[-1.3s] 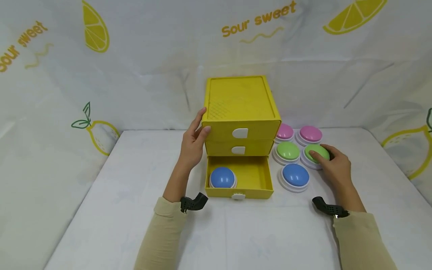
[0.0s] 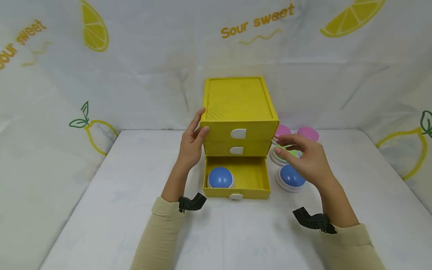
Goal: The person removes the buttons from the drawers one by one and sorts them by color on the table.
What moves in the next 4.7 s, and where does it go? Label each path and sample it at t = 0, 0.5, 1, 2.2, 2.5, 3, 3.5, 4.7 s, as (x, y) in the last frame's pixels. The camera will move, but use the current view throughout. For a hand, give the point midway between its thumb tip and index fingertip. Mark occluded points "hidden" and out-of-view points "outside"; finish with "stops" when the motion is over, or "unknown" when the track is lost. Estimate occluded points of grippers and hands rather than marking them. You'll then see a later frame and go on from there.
blue button with white base: (221, 178) (221, 178) (221, 178) (220, 178) (219, 177) (219, 177) (223, 175) (297, 173)
right hand: (282, 144) (244, 164) (224, 167) (225, 174) (223, 172) (219, 174) (224, 171) (309, 164)

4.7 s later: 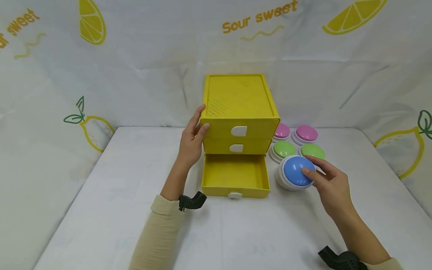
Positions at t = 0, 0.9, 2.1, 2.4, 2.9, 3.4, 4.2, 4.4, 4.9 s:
blue button with white base: (298, 172) (324, 181) (323, 180) (322, 178) stops
right hand: (309, 163) (336, 171) (329, 177) (328, 175) (327, 172) (289, 189) (247, 199) (245, 196) (243, 190)

